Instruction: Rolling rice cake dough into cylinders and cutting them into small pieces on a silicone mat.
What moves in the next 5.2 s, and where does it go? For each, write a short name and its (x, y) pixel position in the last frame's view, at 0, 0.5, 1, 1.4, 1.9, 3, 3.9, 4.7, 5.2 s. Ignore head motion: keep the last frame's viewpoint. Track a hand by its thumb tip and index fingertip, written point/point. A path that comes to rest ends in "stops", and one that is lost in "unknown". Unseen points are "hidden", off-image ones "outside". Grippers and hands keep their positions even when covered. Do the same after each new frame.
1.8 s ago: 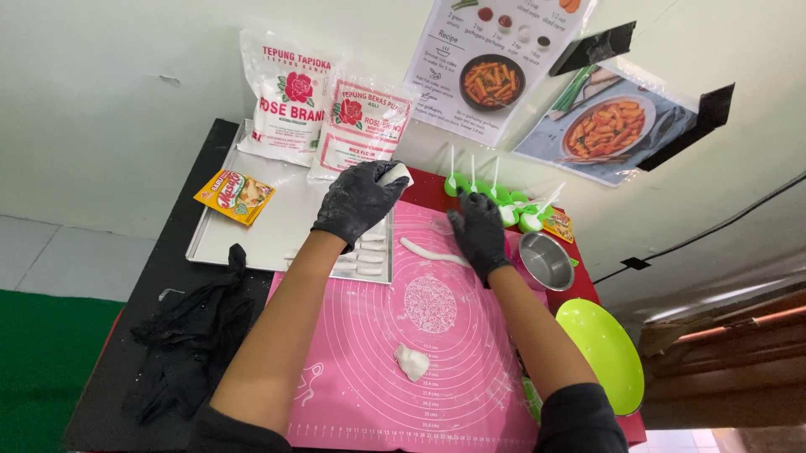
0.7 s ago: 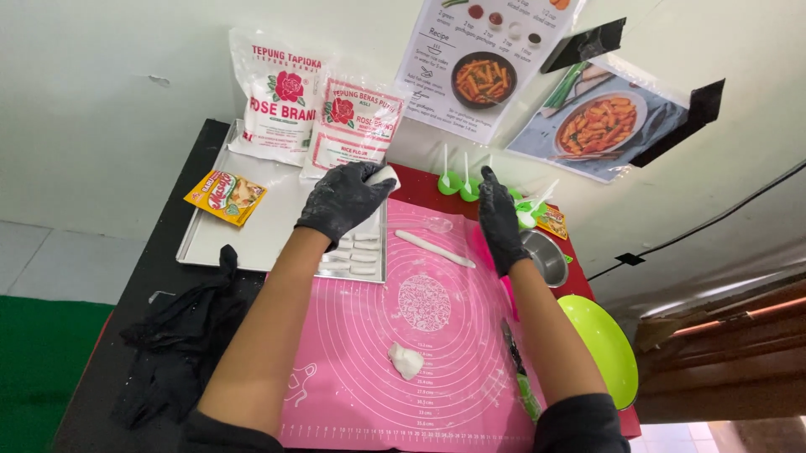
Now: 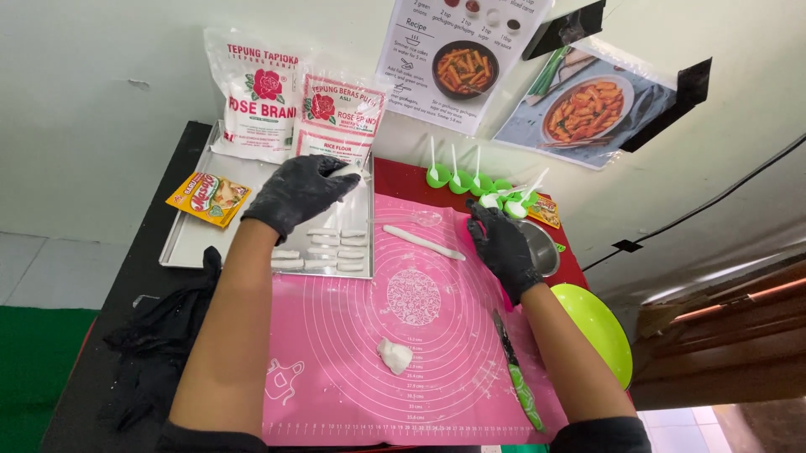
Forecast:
short white dough piece: (346, 172) (345, 166) (383, 262) (378, 274) (362, 256) (357, 251) (358, 254) (330, 234) (317, 225)
long white dough rope: (424, 243) (424, 243) (424, 243) (423, 242) (418, 241) (418, 240) (392, 233) (428, 248) (428, 248)
clear plastic spoon: (422, 219) (422, 219) (422, 219) (422, 219) (422, 219) (422, 219) hidden (407, 210) (343, 199)
left hand: (360, 179)/(349, 171) (365, 173)/(351, 163) (398, 276)/(391, 261) (390, 285)/(386, 273) (374, 266)/(367, 245) (370, 261)/(360, 240) (370, 260)/(361, 239) (345, 235)/(331, 218) (328, 223)/(313, 210)
right hand: (466, 220)/(469, 205) (495, 265)/(497, 254) (477, 257)/(471, 244) (442, 225)/(452, 201) (431, 205)/(440, 182) (435, 187)/(438, 173) (388, 211)/(396, 178) (397, 212)/(395, 205) (342, 199)/(342, 195)

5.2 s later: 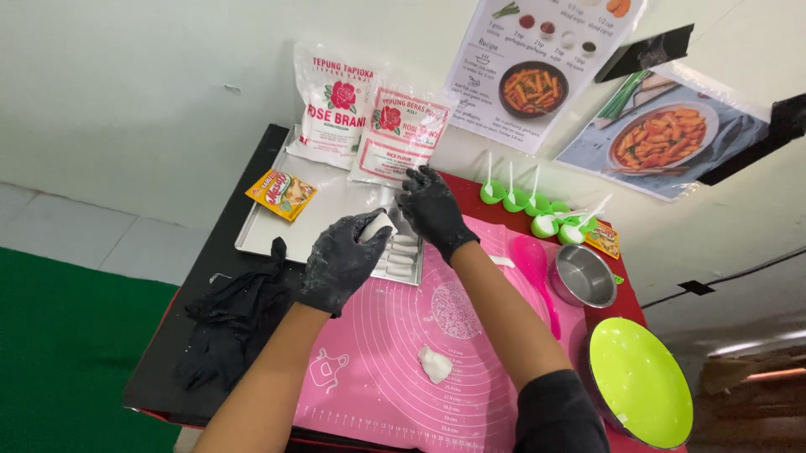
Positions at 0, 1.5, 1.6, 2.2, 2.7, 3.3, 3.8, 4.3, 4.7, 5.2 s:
short white dough piece: (377, 226) (431, 290) (438, 294) (462, 317) stops
left hand: (389, 226)/(375, 212) (439, 304)/(436, 283) (448, 310)/(439, 288) (465, 287)/(462, 270) (394, 224)/(383, 229) (403, 233)/(397, 230) (399, 235)/(400, 214) (400, 239)/(399, 220) (399, 236)/(398, 222) (399, 233)/(391, 230)
right hand: (400, 205)/(401, 201) (566, 249)/(559, 233) (561, 262)/(554, 252) (531, 303)/(513, 287) (541, 282)/(537, 268) (521, 291)/(504, 276) (524, 286)/(531, 287) (520, 279)/(533, 284) (517, 271)/(507, 260) (474, 299)/(471, 287)

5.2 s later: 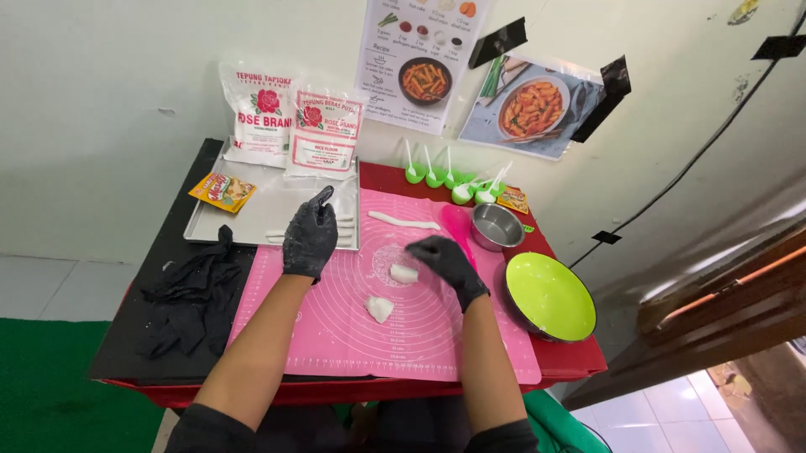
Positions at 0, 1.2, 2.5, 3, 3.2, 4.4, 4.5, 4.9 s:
short white dough piece: (403, 273) (426, 251) (411, 284) (410, 285) hidden hidden hidden hidden
irregular white dough lump: (379, 308) (385, 307) (321, 185) (338, 198) stops
left hand: (334, 200)/(328, 200) (392, 329)/(399, 299) (331, 190)/(310, 186) (345, 198)/(328, 193) (345, 198)/(328, 195) (342, 203)/(332, 201) stops
right hand: (410, 252)/(407, 244) (417, 261)/(416, 245) (399, 302)/(411, 271) (385, 247)/(400, 223) (380, 260)/(395, 228) (375, 295)/(386, 263) (375, 286)/(386, 256) (384, 237)/(393, 225)

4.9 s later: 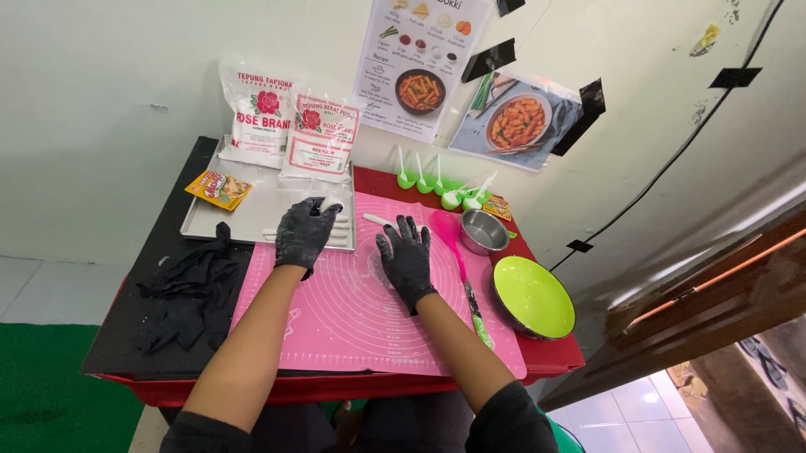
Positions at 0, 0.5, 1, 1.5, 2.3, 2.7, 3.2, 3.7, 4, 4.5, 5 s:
right hand: (377, 239)/(385, 228) (378, 270)/(377, 251) (385, 335)/(375, 304) (367, 258)/(368, 232) (364, 271)/(371, 247) (367, 286)/(375, 258) (376, 350)/(381, 302) (363, 291)/(367, 256) (365, 254)/(376, 229) (364, 253)/(370, 231) (359, 308)/(369, 269)

